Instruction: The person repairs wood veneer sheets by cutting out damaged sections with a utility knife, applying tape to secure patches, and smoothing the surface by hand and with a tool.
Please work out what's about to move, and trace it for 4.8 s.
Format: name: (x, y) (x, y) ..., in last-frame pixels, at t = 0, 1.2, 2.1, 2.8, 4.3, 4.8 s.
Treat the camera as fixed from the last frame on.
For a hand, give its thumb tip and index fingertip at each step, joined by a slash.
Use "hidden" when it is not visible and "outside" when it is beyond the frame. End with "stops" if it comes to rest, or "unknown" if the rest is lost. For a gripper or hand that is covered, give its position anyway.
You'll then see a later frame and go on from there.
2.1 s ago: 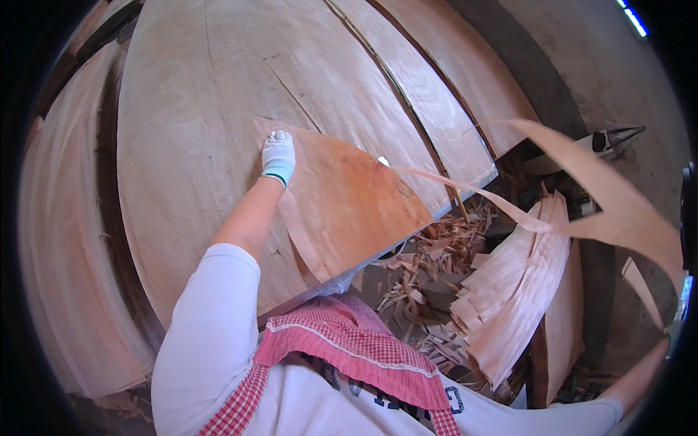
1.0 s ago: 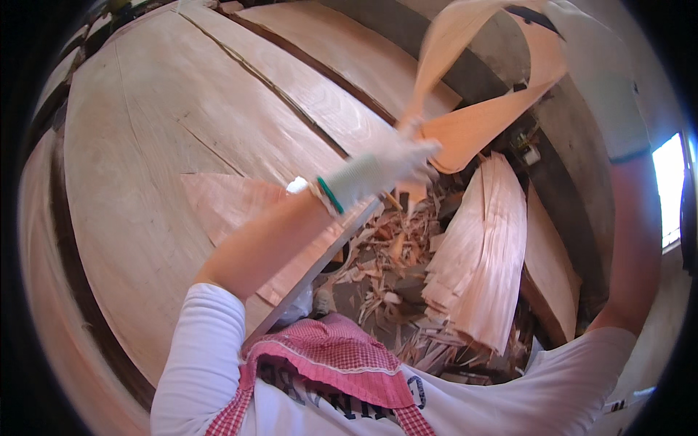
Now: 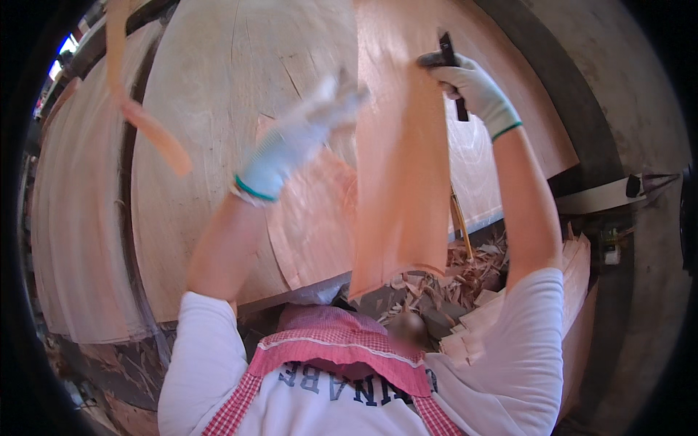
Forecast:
black utility knife: (452, 68) (432, 217) (399, 206) (358, 183) hidden (380, 105)
long curled veneer strip: (401, 131) (361, 128) (338, 80) (338, 75) (336, 73) (320, 57)
left hand: (330, 96)/(350, 81) (348, 155)/(333, 144) (335, 119)/(343, 107) (340, 125)/(349, 114) (366, 167)/(364, 149) (367, 164)/(366, 159)
right hand: (432, 71)/(424, 65) (423, 224)/(424, 223) (395, 211)/(401, 216) (356, 191)/(364, 200) (412, 302)/(419, 299) (377, 112)/(387, 114)

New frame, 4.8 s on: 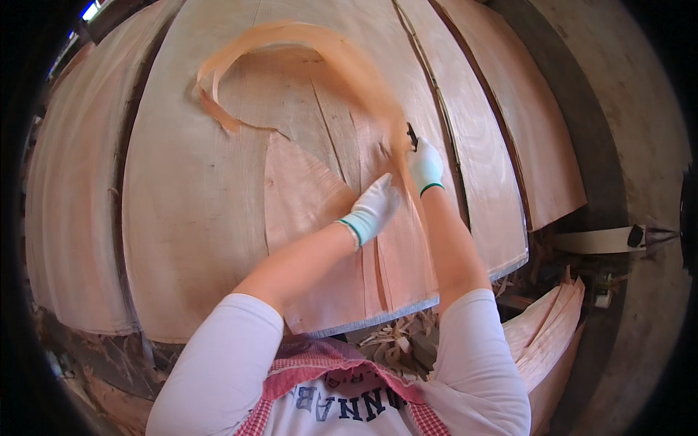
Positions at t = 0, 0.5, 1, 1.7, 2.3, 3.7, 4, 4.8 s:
black utility knife: (412, 137) (362, 62) (266, 17) (115, 186) outside (392, 357) (473, 334) hidden
long curled veneer strip: (354, 71) (325, 47) (260, 42) (145, 153) (174, 155) stops
white tape strip: hidden hidden hidden hidden hidden (382, 363) (438, 356) hidden
left hand: (388, 204)/(388, 197) (404, 202)/(401, 194) (370, 197)/(370, 192) (246, 311)/(259, 306) (366, 349)/(369, 344) (376, 371)/(375, 356) (380, 370)/(374, 366) (452, 388)/(455, 379)
right hand: (408, 146)/(418, 148) (353, 93)/(350, 74) (255, 45)/(255, 25) (108, 205)/(122, 198) unknown

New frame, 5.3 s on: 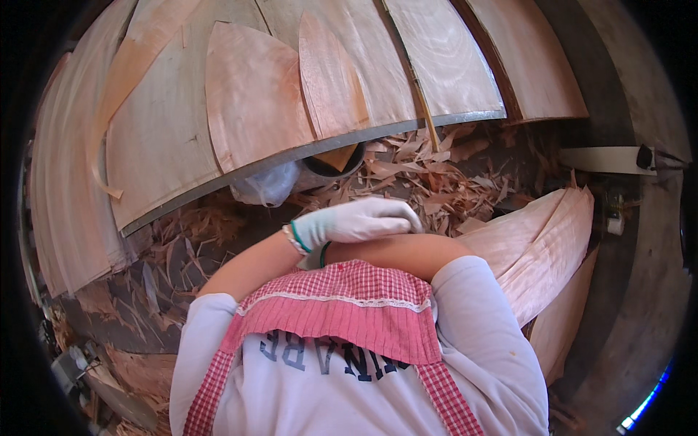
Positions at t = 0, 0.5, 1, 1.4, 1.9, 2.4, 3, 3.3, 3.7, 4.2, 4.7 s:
black utility knife: hidden (354, 199) (359, 201) (367, 192) (407, 170) (360, 163) (404, 115) (429, 88) (458, 62) (374, 17) (358, 25)
long thin wooden stick: (409, 65) (409, 65) (409, 65) (409, 65) (409, 65) (409, 65) (387, 12) outside outside stops
white tape strip: hidden (321, 192) (333, 180) (341, 188) (373, 159) (241, 212) (201, 250) (251, 174) (387, 40) (423, 17) (403, 22)
left hand: (406, 229)/(410, 234) (288, 179)/(298, 170) (321, 182)/(325, 173) (329, 184)/(330, 186) (333, 157)/(332, 160) (212, 234)/(212, 237) (270, 229)/(265, 232) (349, 155)/(346, 150) (327, 22)/(316, 13) (351, 18)/(340, 13) (295, 14)/(285, 11)
right hand: (306, 243)/(302, 236) (331, 189)/(331, 195) (343, 181)/(340, 189) (358, 200)/(356, 201) (396, 163)/(396, 160) (351, 162)/(354, 151) (430, 140)/(441, 125) (425, 90)/(429, 80) (453, 66)/(449, 71) (365, 20)/(357, 17) (335, 21)/(339, 25)

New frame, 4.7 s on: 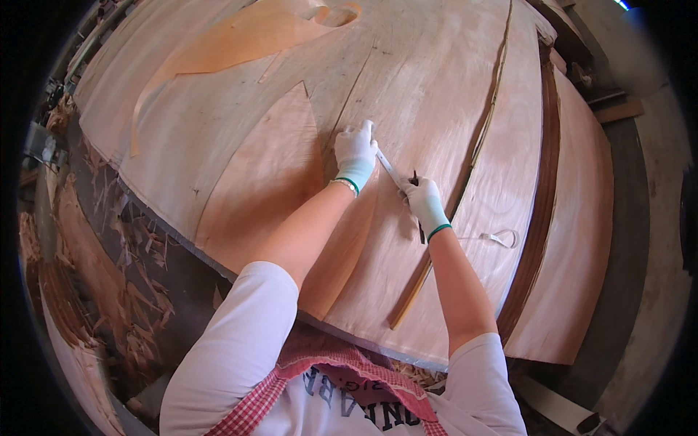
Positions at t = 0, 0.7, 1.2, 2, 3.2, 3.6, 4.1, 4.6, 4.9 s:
black utility knife: (418, 202) (368, 215) (368, 283) (324, 264) (329, 276) (319, 280) (352, 261) (384, 323) (381, 330)
white tape strip: (458, 234) (442, 236) (431, 265) (410, 277) (291, 270) (332, 307) (355, 310) (340, 333) (345, 299)
left hand: (374, 140)/(369, 128) (323, 203)/(320, 182) (297, 269)/(285, 236) (289, 290)/(293, 269) (201, 212)/(197, 211) (308, 304)/(294, 277) (301, 297)/(295, 275) (194, 226)/(191, 228) (191, 220)/(191, 223)
right hand: (402, 181)/(403, 187) (347, 204)/(352, 208) (354, 287)/(360, 288) (318, 271)/(327, 265) (315, 280)/(320, 284) (310, 284)/(314, 275) (345, 267)/(356, 261) (370, 302)/(370, 303) (365, 316)/(365, 316)

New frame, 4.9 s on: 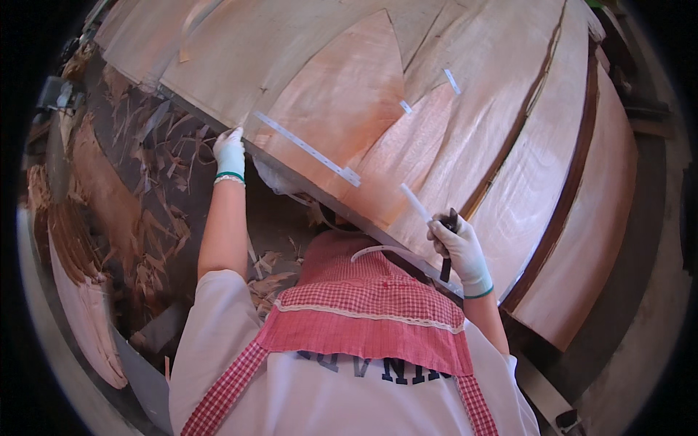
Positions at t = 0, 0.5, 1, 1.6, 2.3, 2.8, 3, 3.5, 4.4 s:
black utility knife: (448, 240) (435, 244) (448, 200) (468, 127) (407, 12) (429, 56) (364, 31) (419, 61) (429, 118)
white tape strip: (417, 205) (407, 214) (428, 197) (448, 185) (415, 59) (416, 60) (351, 41) (410, 74) hidden
left hand: (241, 125)/(239, 130) (324, 162)/(323, 152) (406, 224)/(410, 192) (331, 112)/(335, 105) (377, 25)/(379, 4) (390, 28)/(397, 21) (336, 52)/(325, 25) (366, 69)/(370, 45) (404, 78)/(410, 69)
right hand: (436, 223)/(433, 225) (418, 226)/(418, 230) (434, 201)/(436, 206) (454, 122)/(454, 125) (390, 14)/(396, 18) (410, 35)/(414, 45) (351, 34)/(356, 40) (407, 61)/(412, 69) (417, 92)/(420, 102)

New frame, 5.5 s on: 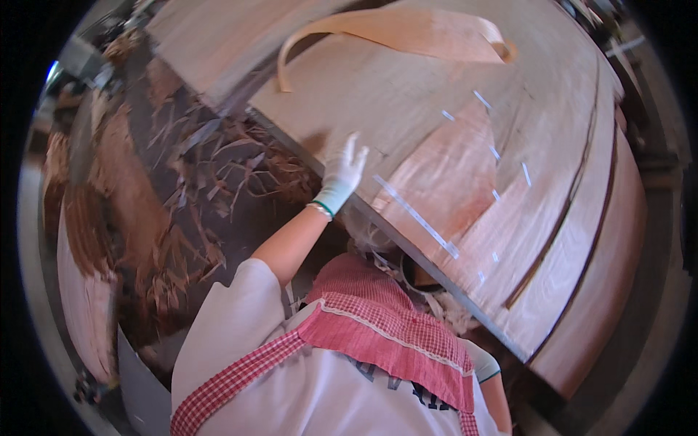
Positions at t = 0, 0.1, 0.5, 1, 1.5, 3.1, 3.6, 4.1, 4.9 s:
black utility knife: hidden hidden (455, 332) (389, 305) (413, 280) (462, 271) (431, 287) (397, 303) (407, 318)
large pale veneer sheet: (474, 78) (474, 78) (474, 78) (492, 95) (499, 96) hidden hidden (510, 117) (513, 115)
wide pointed veneer patch: (442, 180) (442, 180) (442, 180) (442, 180) (457, 174) hidden hidden (480, 172) (482, 163)
narrow pointed veneer patch: (493, 234) (493, 234) (493, 234) (493, 234) (493, 232) hidden hidden (514, 238) (510, 239)
small veneer offcut: hidden hidden hidden hidden hidden (471, 243) (463, 248) (376, 288) (391, 301)
left hand: (365, 151)/(355, 135) (302, 143)/(293, 135) (255, 107)/(262, 115) (264, 91)/(262, 89) outside unknown
right hand: (446, 352)/(442, 346) (454, 329)/(455, 325) (448, 330)/(446, 329) (378, 299)/(377, 303) (407, 275)/(400, 277) (458, 265)/(464, 272) (495, 230)/(500, 231) (399, 311)/(405, 311) (413, 321)/(418, 323)

